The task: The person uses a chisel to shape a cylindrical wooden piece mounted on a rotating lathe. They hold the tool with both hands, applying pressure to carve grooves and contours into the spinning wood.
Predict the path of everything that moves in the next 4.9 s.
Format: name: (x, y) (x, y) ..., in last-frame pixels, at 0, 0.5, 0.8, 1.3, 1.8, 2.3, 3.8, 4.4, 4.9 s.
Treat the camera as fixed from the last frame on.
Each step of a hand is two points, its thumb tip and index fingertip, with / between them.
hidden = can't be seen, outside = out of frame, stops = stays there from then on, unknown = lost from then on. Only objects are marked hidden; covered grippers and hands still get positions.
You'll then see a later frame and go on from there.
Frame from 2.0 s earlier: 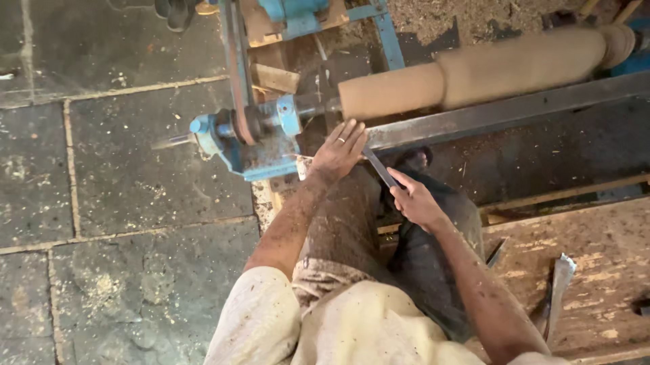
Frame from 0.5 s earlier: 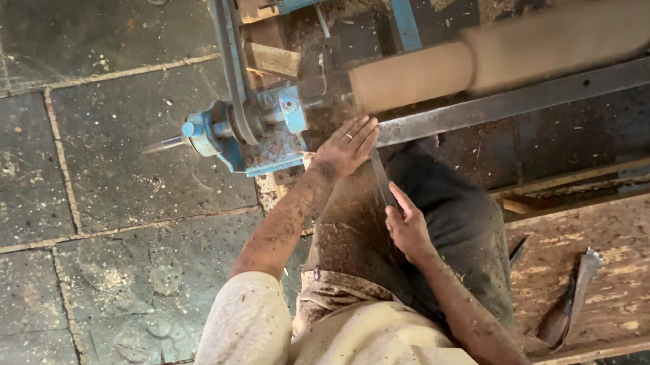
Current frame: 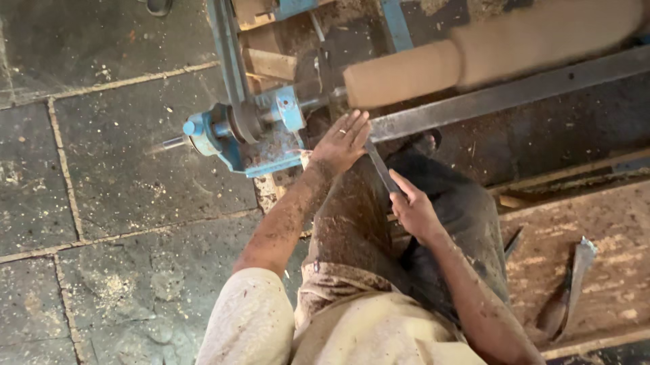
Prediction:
right hand: (392, 198)/(392, 175) (378, 204)/(381, 181) (379, 200)/(382, 178) (381, 200)/(383, 179) (381, 198)/(382, 177) (386, 193)/(386, 171) stops

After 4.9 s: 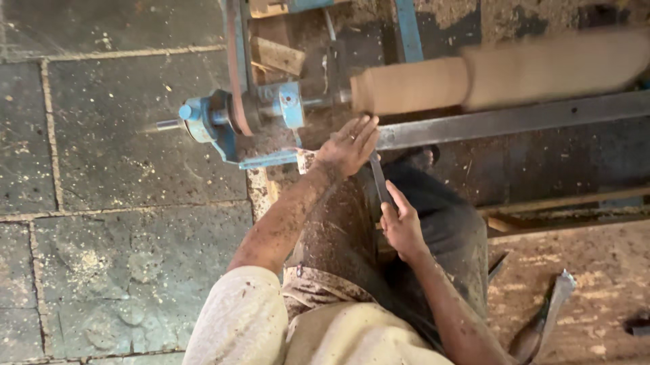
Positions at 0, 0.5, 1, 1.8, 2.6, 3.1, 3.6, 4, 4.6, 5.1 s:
long flat steel chisel: (378, 172) (378, 173) (359, 194) (376, 183) (378, 181) (382, 182) (386, 182) (386, 180) (375, 189) (380, 183)
left hand: (368, 152)/(374, 129) (372, 154)/(374, 127) (315, 183)/(324, 164) (374, 160)/(384, 145) (370, 162)/(379, 144) stops
right hand: (383, 206)/(386, 184) (386, 204)/(386, 182) (371, 224)/(372, 203) (377, 221)/(384, 199) (381, 218)/(386, 196) (388, 215)/(392, 194) (393, 213)/(395, 191) (397, 210)/(395, 188) (376, 222)/(381, 200) (387, 217)/(390, 195)

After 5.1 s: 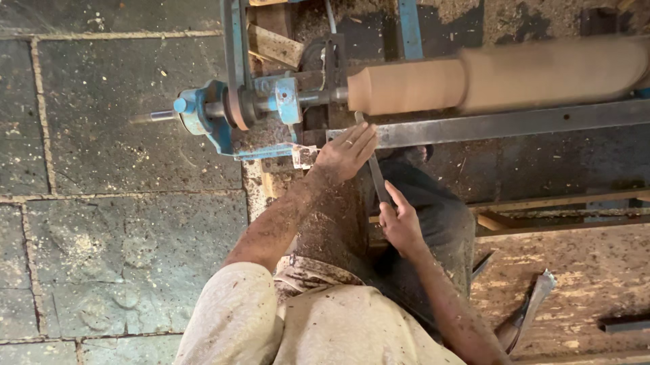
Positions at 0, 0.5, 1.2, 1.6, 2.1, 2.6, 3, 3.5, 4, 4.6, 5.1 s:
long flat steel chisel: (376, 173) (382, 167) (346, 208) (408, 176) (381, 189) (382, 185) (381, 187) (378, 184) (383, 182) (388, 181) (382, 181)
left hand: (366, 153)/(373, 135) (364, 149)/(370, 130) (354, 224)/(347, 206) (398, 214)/(372, 211) (368, 167)/(387, 154) (373, 160)/(382, 146) (373, 160)/(385, 146) (371, 158)/(382, 145) (370, 155)/(381, 142) stops
right hand: (381, 207)/(385, 186) (391, 197)/(391, 174) (369, 226)/(368, 208) (399, 221)/(394, 221) (384, 218)/(378, 208) (384, 215)/(386, 193) (382, 216)/(385, 194) (376, 212)/(383, 190) (386, 211)/(388, 188) (392, 209)/(394, 185) (384, 209)/(387, 186)

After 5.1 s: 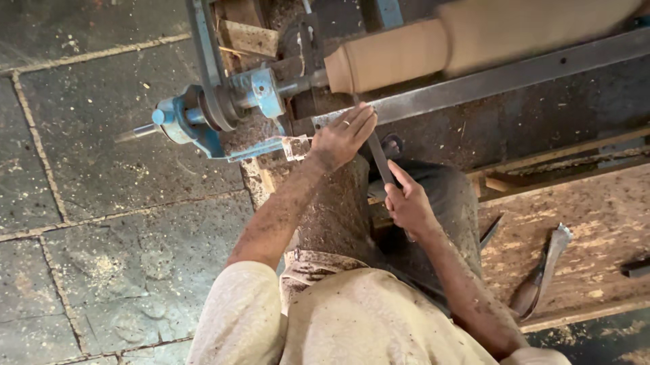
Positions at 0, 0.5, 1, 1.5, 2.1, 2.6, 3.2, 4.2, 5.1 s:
long flat steel chisel: (381, 160) (381, 162) (384, 162) (391, 160) (388, 159) (388, 158) (400, 155) (388, 163) (397, 155)
left hand: (363, 133)/(373, 116) (362, 135)/(372, 117) (368, 133)/(382, 118) (368, 134)/(382, 116) stops
right hand: (386, 189)/(387, 165) (385, 187)/(388, 163) (386, 189)/(391, 166) (396, 187)/(397, 162) (393, 188)/(392, 164) (393, 182)/(393, 157) (408, 180)/(407, 156) (389, 189)/(393, 166) (406, 181)/(404, 158)

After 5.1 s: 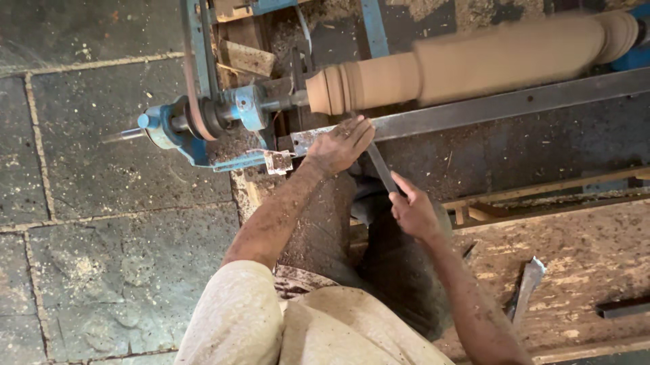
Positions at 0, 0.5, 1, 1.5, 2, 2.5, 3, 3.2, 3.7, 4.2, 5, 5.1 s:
long flat steel chisel: (382, 169) (370, 176) (421, 170) (420, 162) (413, 164) (426, 165) (414, 166) (413, 164) (405, 174) (400, 169) (415, 180) (420, 183)
left hand: (361, 147)/(369, 128) (367, 146)/(380, 128) (407, 143)/(421, 125) (403, 138)/(418, 118) (400, 136)/(414, 116) (401, 140)/(414, 121) (401, 138)/(412, 118) (405, 137)/(412, 117) (411, 140)/(413, 117) (406, 142)/(407, 118) (402, 163)/(418, 148) (407, 180)/(417, 164)
right hand: (390, 195)/(390, 174) (370, 199)/(376, 181) (421, 196)/(423, 176) (428, 186)/(428, 164) (415, 188)/(418, 168) (435, 192)/(434, 170) (418, 189)/(417, 169) (416, 190)/(416, 169) (406, 192)/(410, 171) (397, 192)/(404, 173) (416, 194)/(427, 176) (423, 204)/(429, 179)

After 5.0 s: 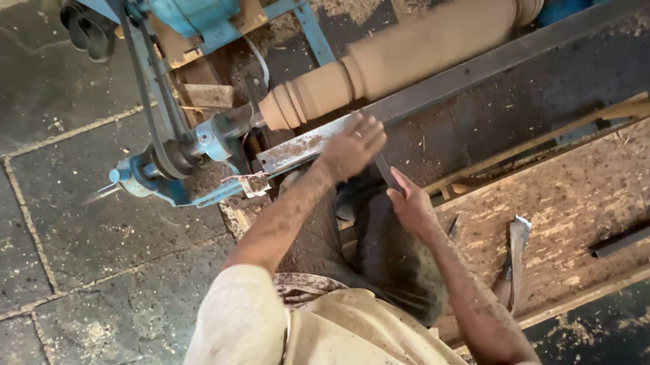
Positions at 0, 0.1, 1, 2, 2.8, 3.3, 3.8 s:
long flat steel chisel: (384, 169) (393, 171) (400, 137) (375, 150) (367, 153) (381, 146) (368, 153)
left hand: (371, 156)/(381, 138) (380, 171)/(385, 153) (390, 158)/(387, 155) (356, 131)/(361, 109) (353, 128)/(360, 104) (358, 127)/(360, 104) (352, 128)/(357, 105)
right hand: (386, 182)/(391, 163) (400, 191)/(401, 165) (394, 178)/(401, 159) (389, 178)/(385, 163) (371, 181)/(371, 164) (397, 170)/(395, 153) (375, 178)/(373, 161)

